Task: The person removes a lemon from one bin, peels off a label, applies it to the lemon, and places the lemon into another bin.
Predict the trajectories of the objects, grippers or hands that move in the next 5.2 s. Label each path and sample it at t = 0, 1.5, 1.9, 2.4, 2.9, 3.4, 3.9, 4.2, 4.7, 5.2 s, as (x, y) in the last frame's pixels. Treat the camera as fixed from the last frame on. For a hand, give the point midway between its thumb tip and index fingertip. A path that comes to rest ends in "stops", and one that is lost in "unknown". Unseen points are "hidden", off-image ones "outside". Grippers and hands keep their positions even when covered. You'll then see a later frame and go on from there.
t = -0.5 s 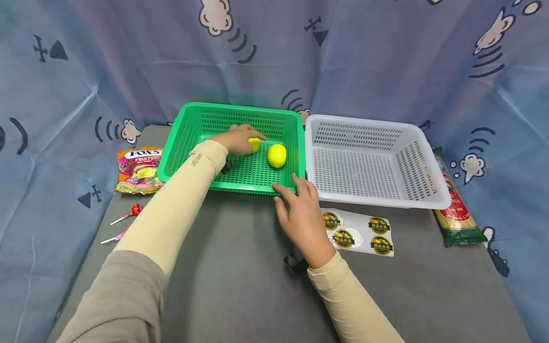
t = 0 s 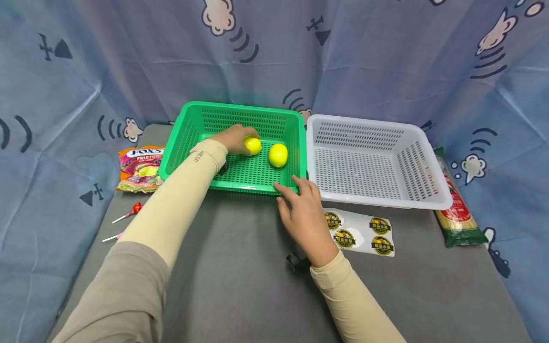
yellow lemon: (252, 146) (252, 213) (267, 226) (259, 222) (259, 222) (259, 222) (276, 223) (277, 224) (276, 236) (276, 228)
round black and gold sticker: (308, 228) (308, 228) (308, 228) (308, 228) (315, 229) (324, 222) (279, 225) stops
left hand: (265, 147) (265, 216) (293, 232) (321, 224) (326, 227) (278, 220) (291, 218) (287, 213) (280, 210) (273, 208)
right hand: (286, 190) (286, 189) (315, 189) (340, 224) (334, 231) (340, 228) (297, 224) (300, 225) (289, 216) (291, 219)

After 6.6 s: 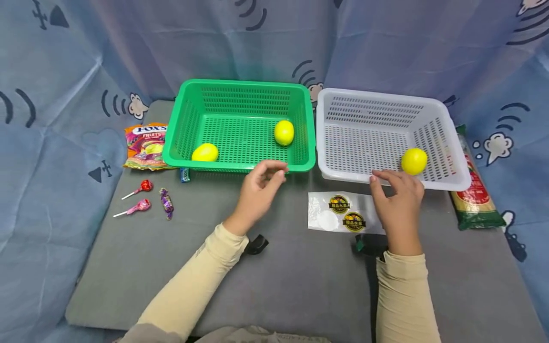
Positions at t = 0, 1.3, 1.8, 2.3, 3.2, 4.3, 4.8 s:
yellow lemon: (205, 153) (210, 144) (263, 207) (261, 209) (261, 209) (280, 205) (276, 204)
white sticker backing sheet: (353, 212) (353, 212) (353, 212) (350, 213) (348, 219) (344, 228) (344, 228)
round black and gold sticker: (339, 204) (339, 204) (339, 204) (339, 204) (343, 211) (285, 205) (280, 202)
left hand: (297, 170) (231, 140) (281, 201) (335, 210) (337, 206) (289, 192) (281, 187)
right hand: (384, 174) (285, 166) (284, 165) (358, 192) (363, 213) (303, 206) (305, 192)

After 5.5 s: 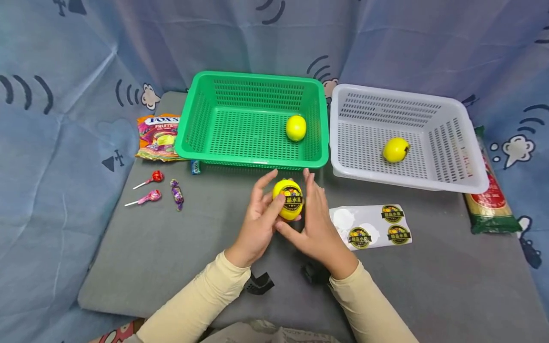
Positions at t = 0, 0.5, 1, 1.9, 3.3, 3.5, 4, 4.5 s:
yellow lemon: (287, 199) (290, 193) (372, 129) (385, 131) stops
yellow lemon: (296, 128) (296, 128) (296, 128) (296, 128) (294, 122) (281, 127) (272, 202) (257, 202)
round black and gold sticker: (292, 198) (287, 189) (372, 128) (391, 130) stops
left hand: (289, 183) (309, 182) (397, 122) (273, 147) (308, 123) (295, 129) (288, 202) (347, 231)
right hand: (306, 195) (387, 172) (386, 173) (304, 161) (301, 164) (300, 164) (307, 160) (376, 213)

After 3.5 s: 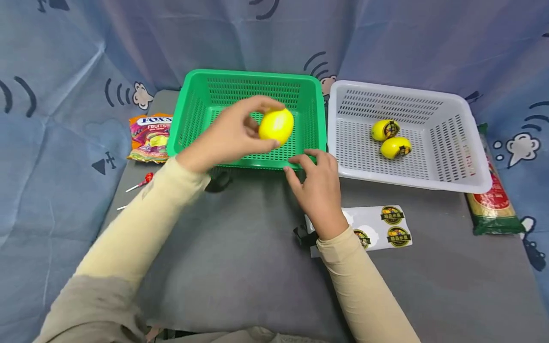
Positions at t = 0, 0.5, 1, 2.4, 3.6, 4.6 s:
yellow lemon: (276, 127) (268, 204) (253, 204) (260, 205) (292, 215) (277, 203)
round black and gold sticker: (361, 239) (361, 239) (361, 239) (357, 231) (289, 215) (275, 199)
left hand: (291, 129) (284, 204) (346, 234) (287, 201) (295, 202) (285, 192)
right hand: (297, 165) (304, 161) (376, 215) (375, 229) (317, 206) (298, 207)

